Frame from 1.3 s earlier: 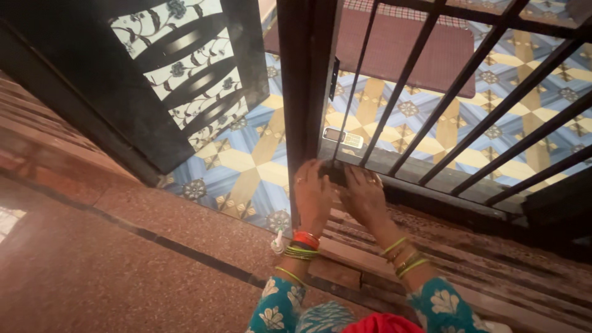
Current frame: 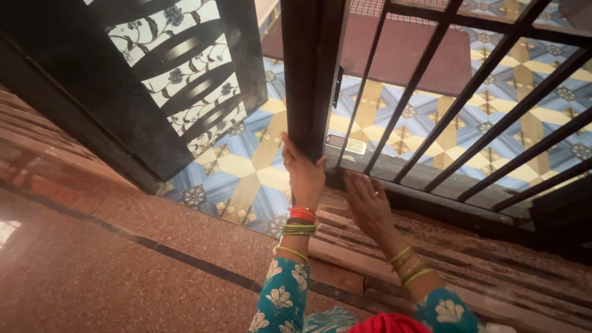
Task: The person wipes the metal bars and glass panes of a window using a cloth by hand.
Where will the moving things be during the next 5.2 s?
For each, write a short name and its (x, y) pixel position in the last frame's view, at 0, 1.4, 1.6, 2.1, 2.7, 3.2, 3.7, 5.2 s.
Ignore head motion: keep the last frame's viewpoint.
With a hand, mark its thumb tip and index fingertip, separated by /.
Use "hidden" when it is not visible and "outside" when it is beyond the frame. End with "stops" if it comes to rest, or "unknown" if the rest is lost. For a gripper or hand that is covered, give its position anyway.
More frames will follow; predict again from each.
left hand: (326, 159)/(280, 134) (372, 172)/(375, 148) (374, 174)/(373, 152) (373, 178)/(376, 157) (381, 183)/(376, 157) (378, 182)/(375, 159) (371, 179)/(373, 163) (371, 181)/(370, 163)
right hand: (348, 197)/(348, 176) (420, 215)/(458, 200) (379, 214)/(399, 180) (378, 202)/(390, 180) (418, 212)/(447, 194) (337, 198)/(341, 176) (364, 193)/(366, 181) (487, 142)/(515, 140)

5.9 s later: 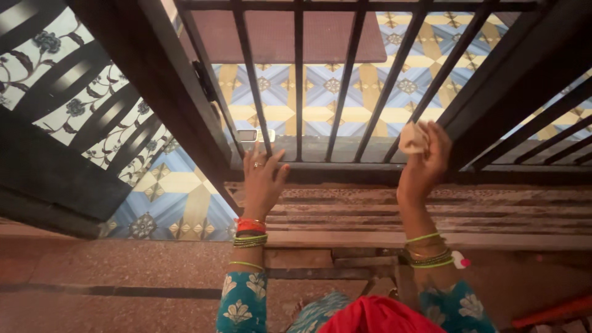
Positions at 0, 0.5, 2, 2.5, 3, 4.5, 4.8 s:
crumpled beige cloth: (413, 139) (463, 32) (447, 94) (464, 77) (407, 158) outside (473, 102)
left hand: (288, 166)/(282, 151) (288, 164)/(283, 149) (362, 146)/(364, 139) stops
right hand: (415, 135)/(423, 123) (470, 33)/(506, 14) (448, 99)/(461, 77) (461, 77)/(482, 49) (404, 160)/(413, 148) (517, 44)/(518, 36) (468, 115)/(471, 105)

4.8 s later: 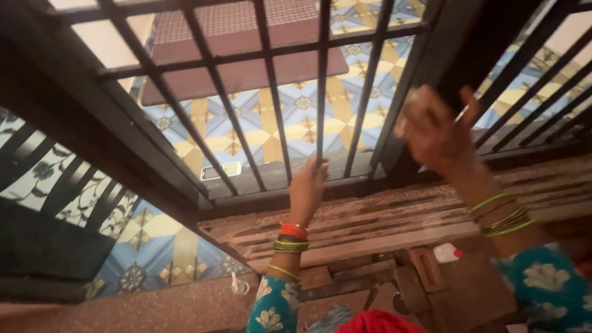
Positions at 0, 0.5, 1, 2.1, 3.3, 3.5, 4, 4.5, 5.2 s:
crumpled beige cloth: (410, 111) (398, 165) (487, 29) (491, 64) (456, 164) (444, 148) (501, 69) (434, 159) (477, 169)
right hand: (409, 123)/(409, 114) (395, 170)/(396, 170) (491, 35)/(494, 38) (492, 63)/(499, 51) (454, 168)/(461, 158) (443, 148)/(449, 139) (518, 37)/(551, 18) (433, 157)/(460, 141) (490, 167)/(492, 158)

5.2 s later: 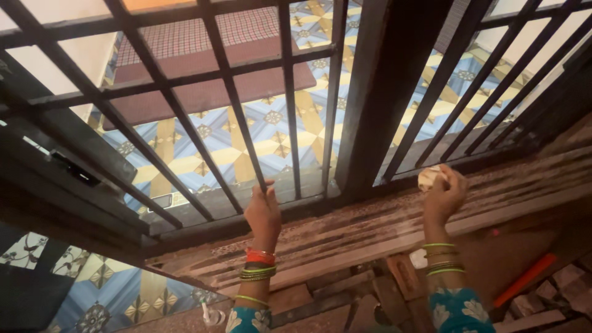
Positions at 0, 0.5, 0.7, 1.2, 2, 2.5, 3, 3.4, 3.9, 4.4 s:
crumpled beige cloth: (429, 179) (406, 182) (398, 184) (467, 167) (467, 163) (392, 183) (425, 162) (453, 113) (457, 88) (409, 160)
left hand: (271, 187)/(270, 182) (263, 190)/(261, 184) (258, 190)/(257, 183) (260, 190)/(258, 185) (261, 192)/(257, 185) (262, 188)/(260, 181) stops
right hand: (440, 176)/(442, 168) (407, 188)/(418, 171) (394, 197)/(394, 181) (470, 165)/(469, 162) (462, 164)/(465, 163) (388, 190)/(389, 181) (412, 173)/(418, 164) (444, 114)/(460, 97) (453, 82)/(476, 70) (404, 163)/(422, 155)

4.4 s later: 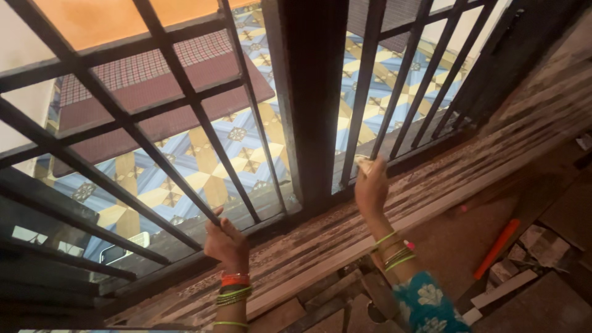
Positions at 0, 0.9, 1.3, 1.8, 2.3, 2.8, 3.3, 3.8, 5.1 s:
crumpled beige cloth: (365, 164) (418, 103) (423, 81) (392, 159) (420, 136) (474, 25) (407, 143) (431, 136) (427, 131)
left hand: (222, 216)/(220, 208) (223, 218)/(220, 209) (221, 217)/(218, 208) (220, 216)/(218, 208) (217, 215)/(214, 207) (215, 214)/(211, 206) (211, 213)/(206, 205) (211, 213)/(207, 206) (214, 220)/(209, 213)
right hand: (361, 167)/(376, 157) (411, 105)/(419, 98) (425, 78)/(423, 68) (385, 163)/(398, 155) (417, 131)/(428, 132) (470, 17)/(480, 22) (401, 140)/(413, 136) (429, 136)/(441, 131) (427, 133)/(427, 122)

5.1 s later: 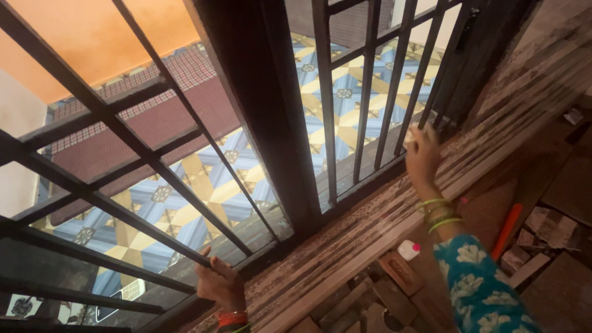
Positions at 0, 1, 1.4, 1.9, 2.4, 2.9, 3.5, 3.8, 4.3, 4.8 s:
crumpled beige cloth: (412, 136) (473, 44) (443, 97) (454, 128) (496, 25) (450, 126) (442, 138) (449, 133) (418, 154) (402, 171)
left hand: (212, 257)/(207, 248) (204, 266)/(203, 260) (203, 266)/(200, 260) (202, 269)/(199, 262) (201, 270)/(199, 265) (202, 270)/(198, 264) (202, 268)/(198, 262) (202, 267)/(199, 263) (206, 263)/(203, 257) (215, 257)/(207, 249)
right hand: (412, 137)/(410, 127) (473, 39)/(489, 18) (440, 88)/(439, 97) (458, 124)/(460, 122) (491, 28)/(496, 9) (448, 125)/(451, 116) (444, 141)/(442, 135) (431, 154)/(428, 142) (400, 175)/(399, 165) (394, 188)/(392, 171)

